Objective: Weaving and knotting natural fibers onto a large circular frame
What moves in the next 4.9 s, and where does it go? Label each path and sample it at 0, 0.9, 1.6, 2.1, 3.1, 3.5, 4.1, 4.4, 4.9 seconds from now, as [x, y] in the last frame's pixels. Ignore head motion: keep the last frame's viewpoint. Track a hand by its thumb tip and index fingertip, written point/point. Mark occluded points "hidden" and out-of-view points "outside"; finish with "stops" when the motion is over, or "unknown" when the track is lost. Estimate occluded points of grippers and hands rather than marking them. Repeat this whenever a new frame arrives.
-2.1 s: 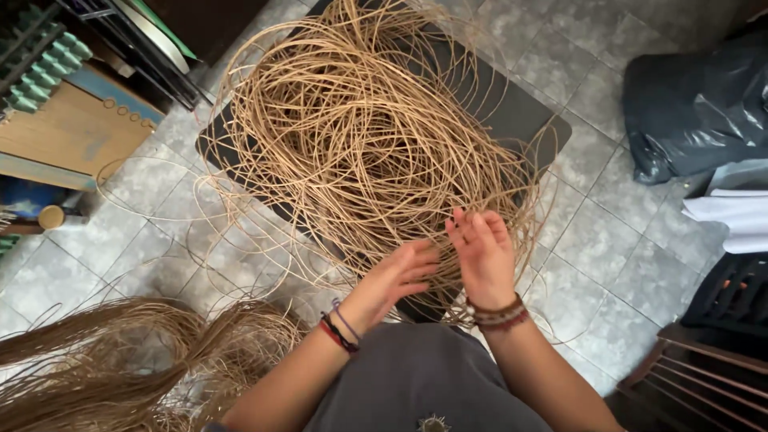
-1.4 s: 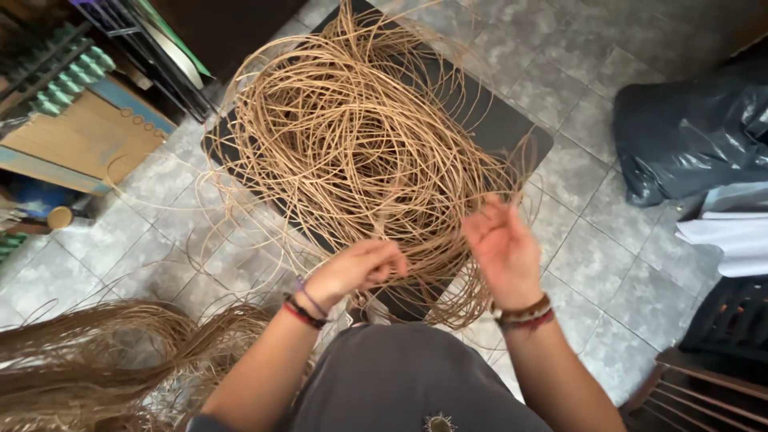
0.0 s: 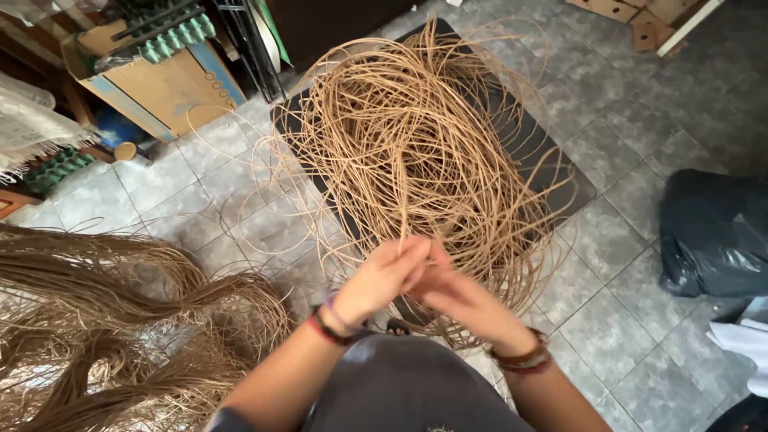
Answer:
long tan fiber strand: [406, 230] [403, 271] [415, 272] [417, 278] [252, 387] outside outside outside outside
left hand: [425, 243]/[447, 263] [393, 246]/[413, 236] [397, 271]/[415, 259] [381, 311]/[385, 334] [194, 396]/[231, 396] outside outside outside outside
right hand: [418, 294]/[404, 284] [401, 304]/[394, 320] [427, 269]/[420, 285] [467, 218]/[455, 229] [313, 374]/[317, 391] [257, 431]/outside outside outside outside

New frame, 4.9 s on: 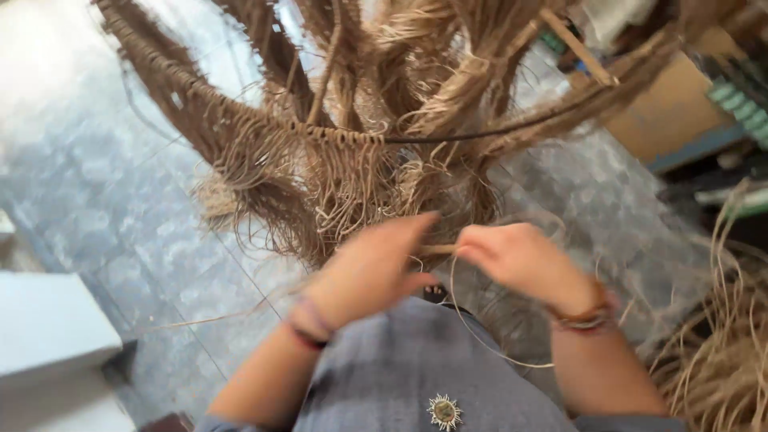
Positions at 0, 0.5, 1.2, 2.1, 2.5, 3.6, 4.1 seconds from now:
long tan fiber strand: [439, 250] [454, 239] [450, 224] [450, 206] [419, 106] [491, 142] [480, 156]
left hand: [433, 281]/[435, 216] [466, 273]/[446, 209] [434, 237]/[427, 238] [420, 231]/[422, 214] [452, 197]/[452, 166] [485, 129]/[476, 110] [489, 195]/[480, 193]
right hand: [463, 249]/[458, 245] [460, 244]/[462, 242] [466, 223]/[470, 232] [483, 190]/[474, 203] [479, 128]/[468, 109] [503, 164]/[500, 147] [490, 175]/[484, 183]

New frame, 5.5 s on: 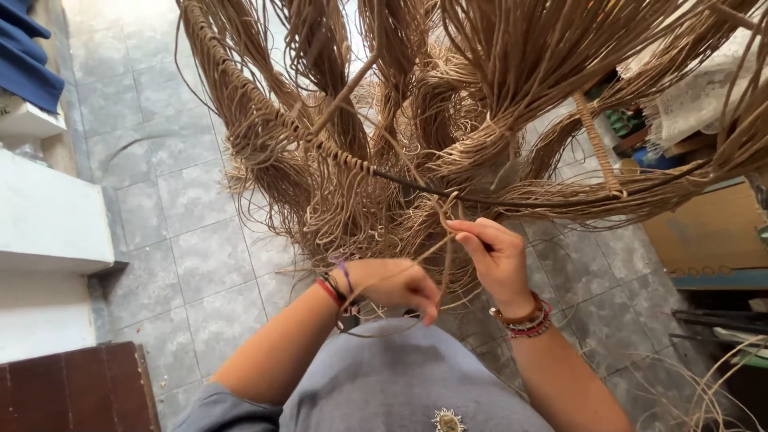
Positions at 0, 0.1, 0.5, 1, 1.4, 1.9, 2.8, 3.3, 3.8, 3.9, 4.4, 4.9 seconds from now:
long tan fiber strand: [446, 234] [444, 227] [441, 226] [437, 219] [431, 211] [405, 229] [387, 206] [375, 216] [381, 197] [380, 198] [372, 182] [372, 191]
left hand: [439, 316]/[427, 324] [458, 257]/[449, 278] [438, 279]/[430, 307] [448, 271]/[443, 272] [444, 245]/[433, 266] [377, 279]/[364, 284] [342, 98]/[344, 140] [337, 233]/[370, 249] [359, 221]/[363, 250] [359, 224]/[361, 252] [348, 244]/[379, 222] [376, 271]/[388, 250]
right hand: [460, 233]/[451, 226] [456, 233]/[448, 227] [447, 239]/[442, 231] [445, 234]/[438, 227] [440, 230]/[433, 222] [431, 220]/[417, 216] [408, 235]/[398, 233] [385, 261]/[381, 268] [408, 189]/[418, 192] [407, 191]/[414, 194] [389, 171]/[410, 196] [421, 223]/[422, 192]

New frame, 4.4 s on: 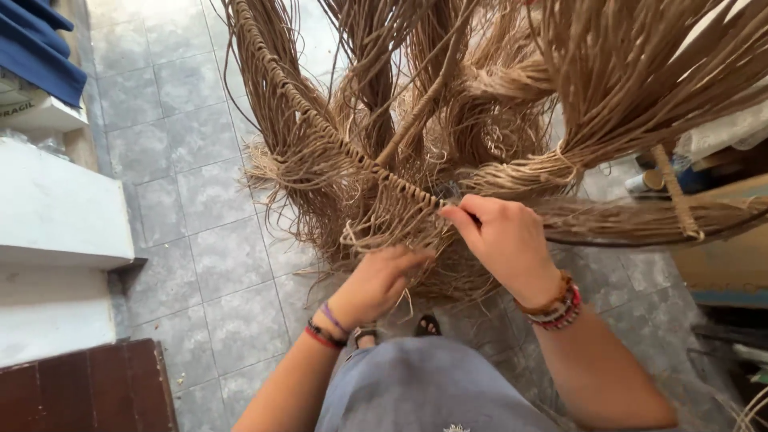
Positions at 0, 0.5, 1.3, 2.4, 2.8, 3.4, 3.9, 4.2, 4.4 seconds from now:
left hand: [399, 277]/[431, 255] [428, 306]/[441, 285] outside outside outside outside outside outside outside
right hand: [449, 208]/[468, 232] [485, 266]/[488, 234] outside outside outside outside outside outside outside

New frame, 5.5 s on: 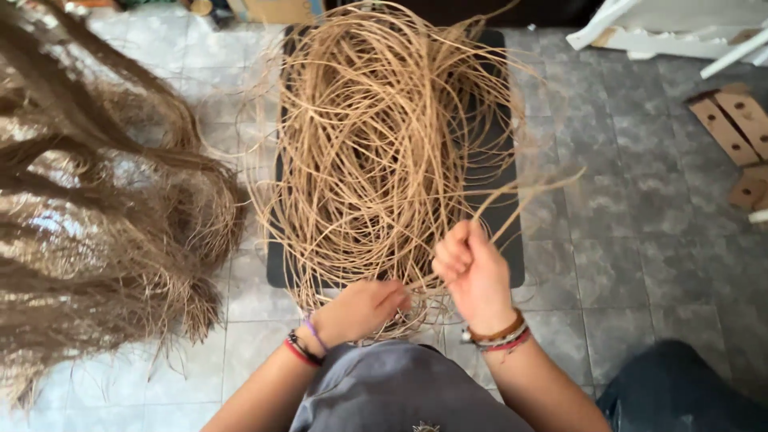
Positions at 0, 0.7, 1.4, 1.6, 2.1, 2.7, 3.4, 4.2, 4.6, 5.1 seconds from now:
long tan fiber strand: [462, 240] [285, 278] [89, 355] [130, 317] outside outside outside outside outside outside
left hand: [408, 295]/[402, 303] [268, 316]/[280, 331] [8, 354]/[41, 348] [56, 351]/[88, 337] outside/[10, 323] outside outside outside outside outside
right hand: [475, 219]/[463, 245] [321, 241]/[299, 236] [150, 328]/[151, 349] [166, 376]/[170, 382] [11, 299]/[22, 337] outside outside outside outside outside

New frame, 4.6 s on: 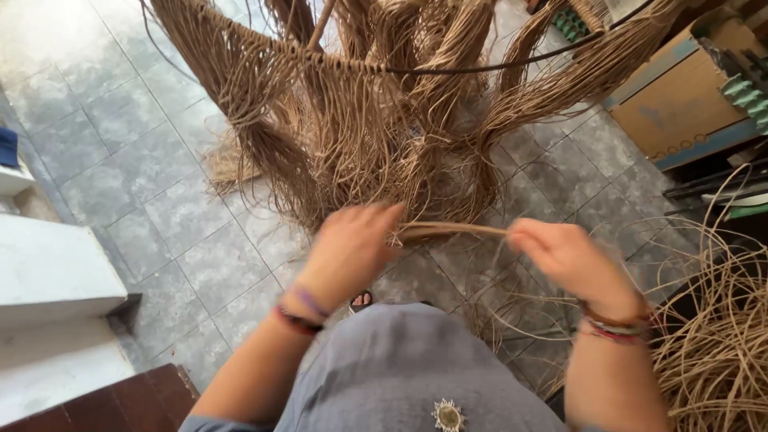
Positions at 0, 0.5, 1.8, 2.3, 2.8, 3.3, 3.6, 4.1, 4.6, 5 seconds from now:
long tan fiber strand: [454, 228] [422, 239] [451, 188] [471, 150] [468, 147] [437, 67] [439, 75] [452, 82] [483, 102] [496, 91]
left hand: [406, 252]/[402, 203] [384, 267]/[378, 218] [436, 192]/[428, 194] [435, 157]/[440, 150] [440, 157]/[444, 146] [447, 117]/[442, 76] [462, 116]/[445, 79] [450, 104]/[444, 68] [500, 146]/[489, 147] [489, 75]/[476, 48]
right hand: [515, 240]/[509, 252] [469, 239]/[471, 248] [465, 195]/[480, 213] [496, 147]/[504, 170] [496, 145]/[504, 154] [469, 60]/[466, 58] [465, 63]/[463, 67] [457, 71]/[460, 82] [494, 146]/[484, 156] [498, 113]/[492, 106]

